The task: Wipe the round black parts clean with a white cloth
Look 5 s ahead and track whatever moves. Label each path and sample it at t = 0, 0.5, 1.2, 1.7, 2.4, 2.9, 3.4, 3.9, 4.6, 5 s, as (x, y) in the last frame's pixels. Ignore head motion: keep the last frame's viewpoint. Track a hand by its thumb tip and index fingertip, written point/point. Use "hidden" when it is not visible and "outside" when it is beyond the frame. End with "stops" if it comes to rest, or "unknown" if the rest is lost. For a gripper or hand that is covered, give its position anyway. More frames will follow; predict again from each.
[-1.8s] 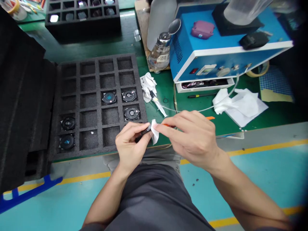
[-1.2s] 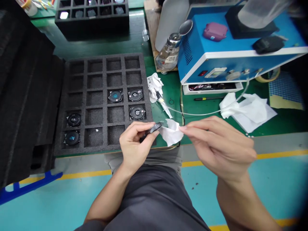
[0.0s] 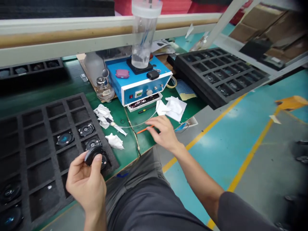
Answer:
round black watch case: (93, 153) (99, 145) (100, 147) (99, 149) stops
large crumpled white cloth: (165, 108) (165, 108) (167, 112) (164, 114) (164, 113) (163, 117) (161, 117) (169, 112) (163, 117) (160, 121)
left hand: (101, 153)/(87, 153) (104, 145)/(92, 142) (105, 147)/(94, 144) (105, 149)/(95, 146) stops
right hand: (150, 125)/(147, 123) (170, 108)/(168, 109) (172, 120)/(170, 118) (165, 117)/(164, 120) (158, 115)/(159, 116) (160, 112)/(164, 117) (159, 111)/(160, 114) (183, 100)/(175, 105) (167, 124)/(165, 125) (165, 123)/(164, 123)

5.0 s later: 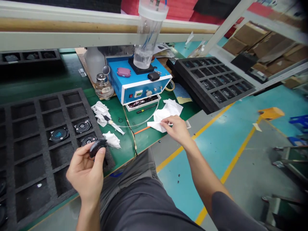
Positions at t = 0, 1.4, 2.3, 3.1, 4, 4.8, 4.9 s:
round black watch case: (98, 147) (87, 155) (94, 154) (93, 155) (90, 164) (92, 162) (95, 155)
small white cloth: (156, 126) (102, 84) (92, 152) (100, 143) (100, 156) (104, 154) (104, 148)
left hand: (104, 147)/(94, 143) (93, 153)/(89, 149) (99, 153)/(95, 152) (99, 154)/(95, 154) (96, 155)/(96, 157) (98, 155)/(96, 156) (99, 154)/(96, 156)
right hand: (163, 124)/(162, 124) (104, 83)/(103, 83) (101, 150)/(90, 154) (106, 145)/(97, 146) (92, 156)/(86, 161) (95, 152)/(94, 154) (101, 143)/(100, 146)

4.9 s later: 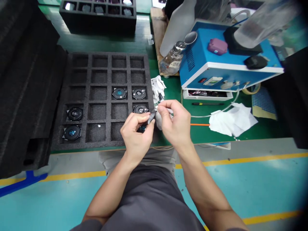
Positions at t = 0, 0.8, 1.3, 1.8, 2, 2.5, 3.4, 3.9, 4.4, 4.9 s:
small white cloth: (161, 116) (155, 126) (158, 126) (156, 127) (155, 128) (155, 129) stops
right hand: (160, 109)/(158, 112) (156, 120)/(155, 123) (158, 116)/(157, 118) (154, 123)/(154, 124) (153, 123)/(153, 124) (155, 123)/(155, 124) stops

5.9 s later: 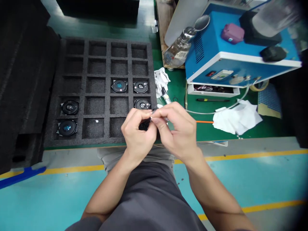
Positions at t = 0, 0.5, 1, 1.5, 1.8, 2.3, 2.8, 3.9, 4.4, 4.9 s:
round black watch case: (150, 117) (153, 116) (151, 120) (148, 114) (150, 112) (145, 118) (140, 112) (135, 113) (143, 114) (143, 115)
small white cloth: (161, 116) (164, 115) (160, 112) (161, 108) (172, 110) (168, 120) (163, 111) (156, 113) (162, 120) (178, 114)
left hand: (154, 118)/(154, 119) (157, 119)/(154, 120) (156, 118)/(154, 118) (156, 115)/(151, 108) (158, 116)/(148, 109) (157, 119)/(150, 114) (149, 114)/(137, 109) (144, 115)/(133, 107) (150, 118)/(140, 118) (151, 118)/(141, 118)
right hand: (158, 116)/(154, 120) (168, 107)/(166, 110) (159, 114)/(155, 120) (161, 111)/(159, 113) (171, 101)/(168, 104) (153, 112)/(148, 116) (156, 107)/(151, 111) (147, 110)/(142, 113) (153, 115)/(148, 120) (176, 108)/(175, 113)

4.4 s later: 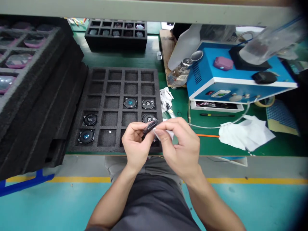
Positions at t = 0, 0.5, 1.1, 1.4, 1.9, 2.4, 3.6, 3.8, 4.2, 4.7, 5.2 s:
round black watch case: (150, 126) (150, 127) (154, 125) (157, 130) (152, 127) (156, 127) (154, 131) (153, 132) (154, 133) (155, 134) (154, 137)
small white cloth: (166, 132) (180, 128) (215, 137) (180, 134) (191, 126) (174, 126) (175, 133) (167, 134) (165, 125) (164, 123) (172, 127)
left hand: (157, 130)/(148, 130) (158, 130)/(149, 130) (161, 127)/(151, 124) (164, 130)/(159, 129) (159, 129)/(150, 126) (160, 131)/(156, 128) (160, 131)/(153, 132) (161, 132)/(155, 133) (162, 133)/(159, 132) (164, 135)/(162, 134) (161, 133)/(157, 134)
right hand: (158, 128)/(155, 131) (178, 123)/(177, 126) (220, 126)/(216, 130) (181, 125)/(179, 126) (193, 121)/(190, 121) (174, 127)/(172, 130) (177, 130)/(176, 127) (169, 133)/(166, 127) (167, 130)/(159, 132) (168, 128)/(161, 133) (175, 129)/(172, 134)

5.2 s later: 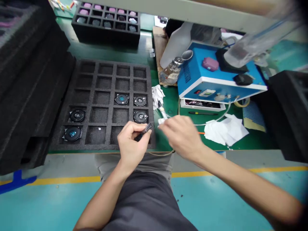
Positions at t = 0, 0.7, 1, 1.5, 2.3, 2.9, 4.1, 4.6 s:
round black watch case: (145, 131) (144, 123) (144, 123) (143, 121) (148, 124) (144, 123) (145, 123) (149, 123)
small white cloth: (162, 122) (165, 106) (151, 115) (167, 114) (167, 113) (167, 116) (156, 116) (159, 118)
left hand: (151, 127)/(148, 128) (151, 125)/(142, 122) (152, 126)/(142, 123) (148, 124)/(145, 112) (153, 128)/(148, 126) (149, 125)/(141, 121) (152, 125)/(144, 123) (154, 126)/(148, 125)
right hand: (166, 123)/(162, 128) (165, 108)/(161, 110) (154, 118)/(148, 120) (170, 116)/(165, 117) (169, 115)/(166, 117) (167, 120)/(164, 120) (156, 121)/(151, 124) (158, 118)/(152, 123)

